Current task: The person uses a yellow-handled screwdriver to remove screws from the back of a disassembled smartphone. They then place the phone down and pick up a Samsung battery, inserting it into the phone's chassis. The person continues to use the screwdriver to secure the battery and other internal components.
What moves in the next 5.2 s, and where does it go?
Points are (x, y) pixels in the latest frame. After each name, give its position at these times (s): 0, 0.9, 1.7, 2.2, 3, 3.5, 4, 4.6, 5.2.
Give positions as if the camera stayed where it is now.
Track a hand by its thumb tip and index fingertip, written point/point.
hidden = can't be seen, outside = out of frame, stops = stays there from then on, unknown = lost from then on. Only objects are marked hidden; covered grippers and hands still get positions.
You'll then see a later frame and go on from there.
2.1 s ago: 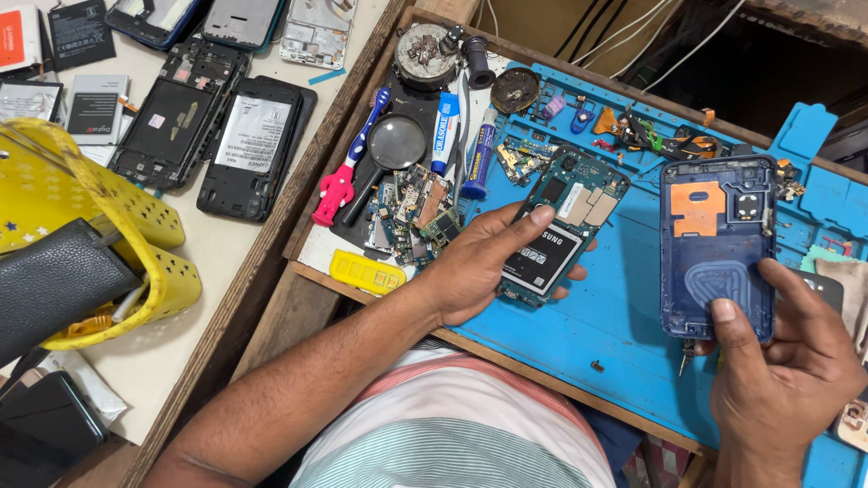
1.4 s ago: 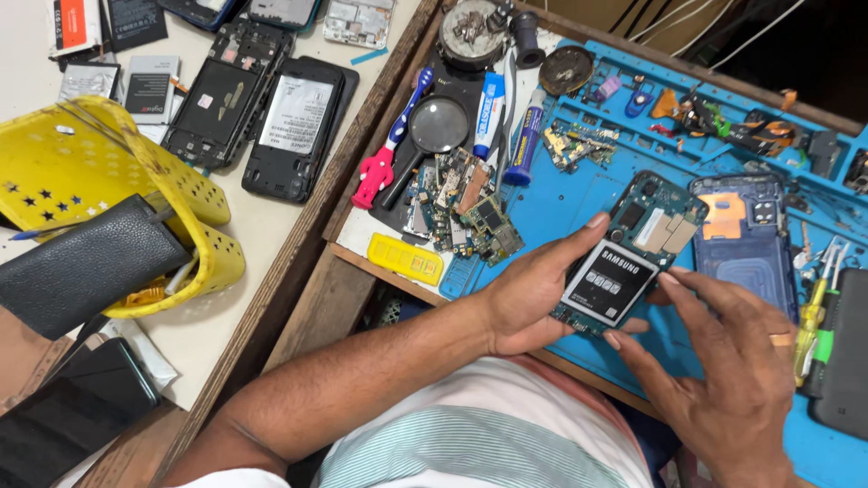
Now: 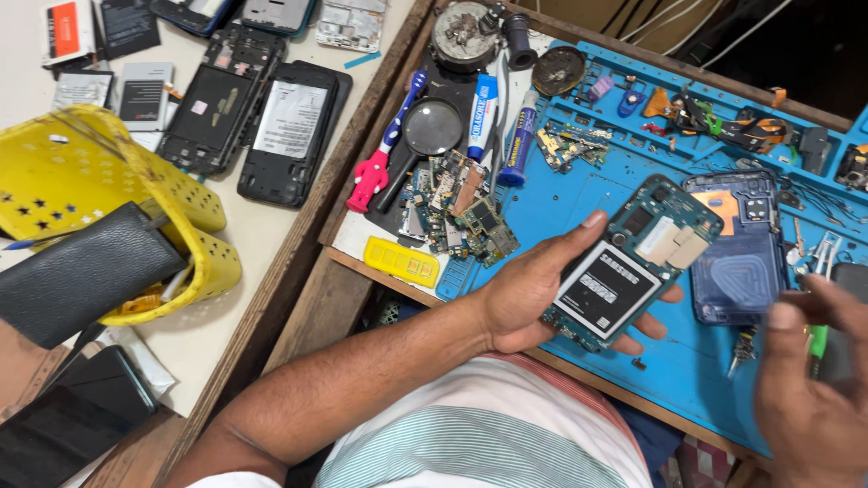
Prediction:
opened phone chassis with Samsung battery: (632, 263) (614, 241) (614, 236) (635, 245) (583, 223) (566, 214) (547, 198) (534, 188) (560, 209)
translucent yellow-handled screwdriver: (822, 268) (822, 268) (822, 268) outside (648, 351) (573, 333) (539, 320) (525, 298) (526, 349)
left hand: (593, 208)/(667, 258) (577, 204)/(643, 222) (569, 204)/(639, 217) (587, 210)/(659, 234) (538, 180)/(621, 214) (541, 187)/(598, 207) (533, 176)/(580, 207) (515, 162)/(574, 200) (520, 170)/(598, 209)
right hand: (778, 322)/(812, 303) (768, 344)/(792, 330) (823, 314)/(854, 320) (817, 330)/(836, 327) (683, 360)/(692, 327) (648, 358)/(654, 329) (619, 328)/(626, 305) (595, 323)/(588, 286) (622, 350)/(622, 311)

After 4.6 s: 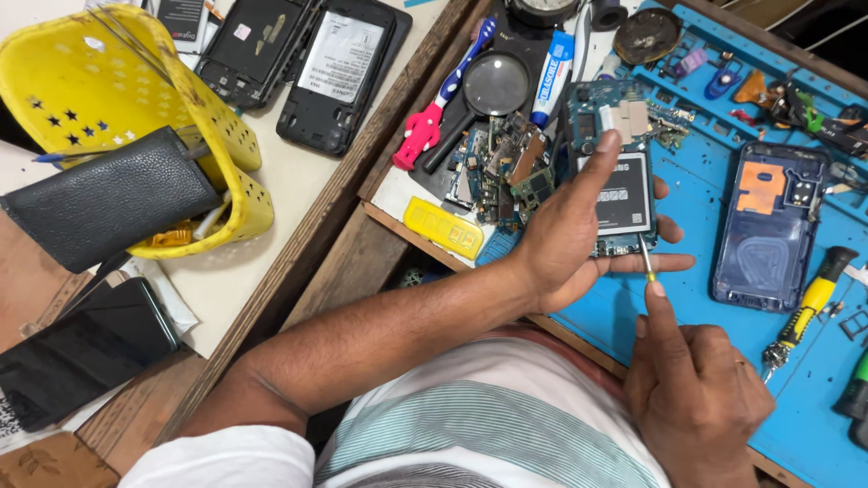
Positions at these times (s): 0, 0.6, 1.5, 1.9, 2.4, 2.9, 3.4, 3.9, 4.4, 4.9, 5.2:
opened phone chassis with Samsung battery: (613, 169) (639, 196) (639, 188) (659, 196) (619, 187) (635, 191) (713, 247) (735, 283) (715, 271) (711, 287) (707, 286)
translucent yellow-handled screwdriver: (656, 291) (678, 342) (651, 315) (721, 335) (634, 306) (639, 314) (745, 392) (794, 392) (783, 378) (778, 381) (772, 374)
left hand: (600, 137)/(653, 188) (605, 147)/(680, 202) (640, 168)/(685, 169) (631, 158)/(708, 202) (574, 134)/(679, 176) (602, 146)/(689, 191) (660, 202)/(749, 259) (687, 227)/(723, 321) (684, 220)/(750, 292) (704, 248)/(746, 310) (704, 245)/(746, 311)
right hand: (648, 322)/(653, 283) (676, 354)/(686, 314) (662, 346)/(659, 314) (699, 340)/(690, 296) (644, 335)/(647, 307) (657, 350)/(653, 322) (728, 404)/(750, 385) (770, 401)/(789, 381) (765, 391)/(785, 367) (753, 391)/(774, 358) (759, 388)/(766, 355)

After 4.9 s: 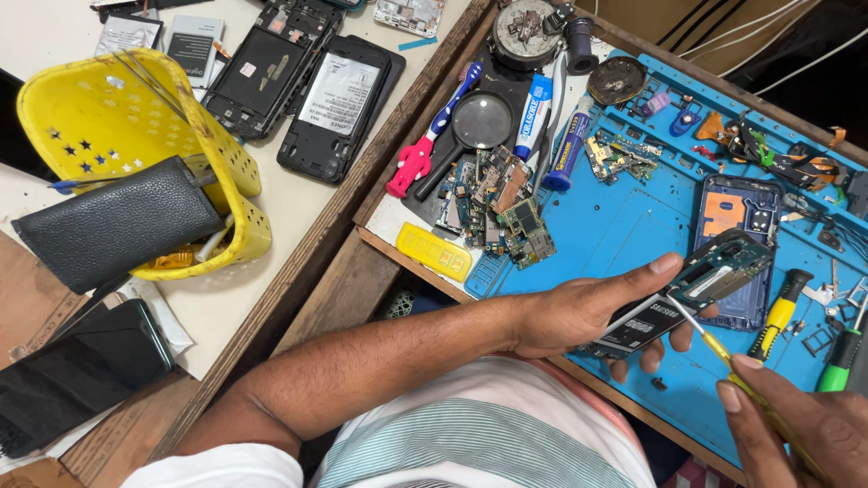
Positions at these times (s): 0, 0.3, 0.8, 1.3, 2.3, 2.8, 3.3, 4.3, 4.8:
opened phone chassis with Samsung battery: (675, 296) (671, 294) (644, 254) (593, 234) (605, 247) (621, 286) (601, 244) (595, 263) (644, 292)
translucent yellow-handled screwdriver: (743, 382) (745, 379) (699, 391) (664, 401) (660, 407) (708, 338) (671, 391) (706, 390) (724, 406)
left hand: (664, 259)/(711, 316) (663, 256)/(711, 317) (637, 223)/(676, 223) (630, 234)/(621, 211) (667, 293)/(631, 246) (689, 314)/(661, 281) (613, 223)/(619, 223) (628, 234)/(657, 250) (656, 295)/(644, 191)
right hand: (729, 397)/(745, 364) (738, 396)/(743, 364) (692, 395)/(704, 365) (661, 412)/(671, 386) (659, 409)/(664, 381) (696, 367)/(713, 340) (668, 409)/(681, 376) (702, 411)/(716, 383) (719, 419)/(734, 384)

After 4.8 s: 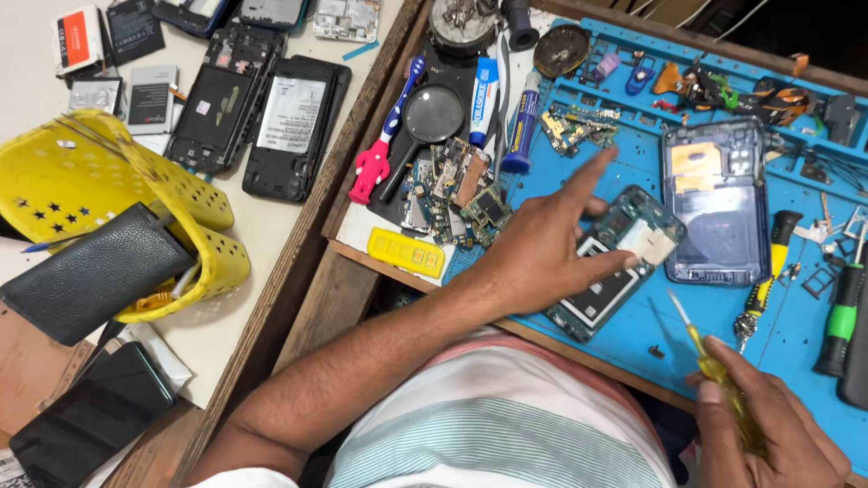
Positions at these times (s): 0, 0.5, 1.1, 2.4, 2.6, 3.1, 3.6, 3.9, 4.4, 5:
opened phone chassis with Samsung battery: (613, 263) (596, 249) (586, 255) (585, 257) (593, 260) (598, 272) (589, 260) stops
translucent yellow-handled screwdriver: (713, 370) (664, 351) (707, 306) (684, 310) (680, 314) (687, 329) (656, 315) (649, 316) (660, 330) (645, 318)
left hand: (624, 265)/(602, 158) (579, 322)/(573, 257) (563, 353)/(558, 259) (555, 331)/(562, 259) (556, 331)/(574, 254) (561, 329)/(596, 251) (566, 316)/(565, 251) stops
right hand: (709, 384)/(721, 346) (655, 355)/(663, 321) (697, 314)/(707, 284) (700, 343)/(680, 299) (702, 349)/(680, 303) (702, 366)/(692, 317) (662, 345)/(659, 305) (651, 342)/(652, 307) (651, 337)/(658, 303) (644, 338)/(653, 308)

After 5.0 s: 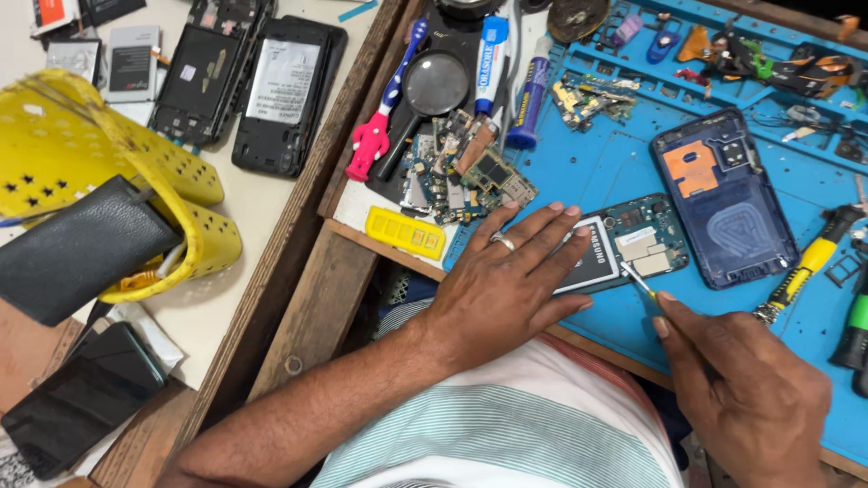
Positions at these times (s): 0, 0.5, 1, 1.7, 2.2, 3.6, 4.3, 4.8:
opened phone chassis with Samsung battery: (606, 247) (607, 247) (611, 248) (623, 261) (649, 289) (658, 294) (640, 297) (613, 277)
translucent yellow-handled screwdriver: (665, 306) (672, 318) (688, 326) (684, 333) (827, 258) (778, 221) (766, 236) (769, 252)
left hand: (584, 306)/(580, 238) (586, 307)/(588, 230) (587, 309)/(604, 229) (589, 304)/(604, 247) (603, 329)/(628, 285) (602, 345)/(664, 317) (606, 336)/(640, 287) (576, 278)/(599, 258)
right hand: (663, 328)/(674, 296) (674, 338)/(680, 305) (683, 332)/(692, 302) (677, 348)/(687, 318) (747, 301)/(820, 247) (701, 332)/(714, 247) (678, 298)/(720, 223) (687, 302)/(739, 234)

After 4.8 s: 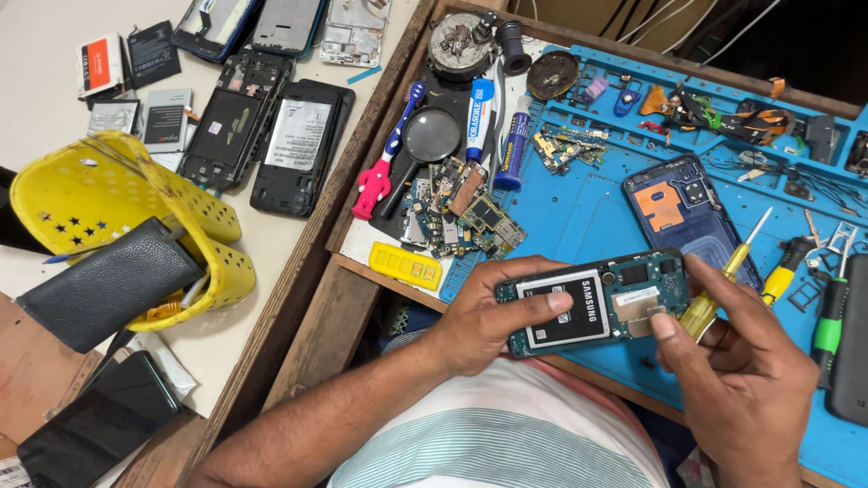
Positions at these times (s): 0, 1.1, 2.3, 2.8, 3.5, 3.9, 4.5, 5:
opened phone chassis with Samsung battery: (593, 302) (602, 315) (595, 259) (593, 267) (592, 268) (591, 273) (589, 272) (581, 273)
translucent yellow-handled screwdriver: (723, 278) (719, 279) (720, 299) (683, 358) (654, 331) (684, 317) (637, 313) (705, 334)
left hand: (560, 302)/(580, 286) (575, 338)/(586, 311) (567, 333)/(567, 250) (548, 348)/(564, 269) (576, 352)/(565, 262) (576, 358)/(568, 269) (573, 357)/(566, 263) (571, 362)/(561, 262)
right hand: (659, 324)/(697, 264) (672, 319)/(690, 279) (703, 329)/(735, 261) (673, 360)/(666, 330) (655, 348)/(646, 320) (660, 321)/(652, 310) (661, 327)/(653, 314) (696, 348)/(690, 320)

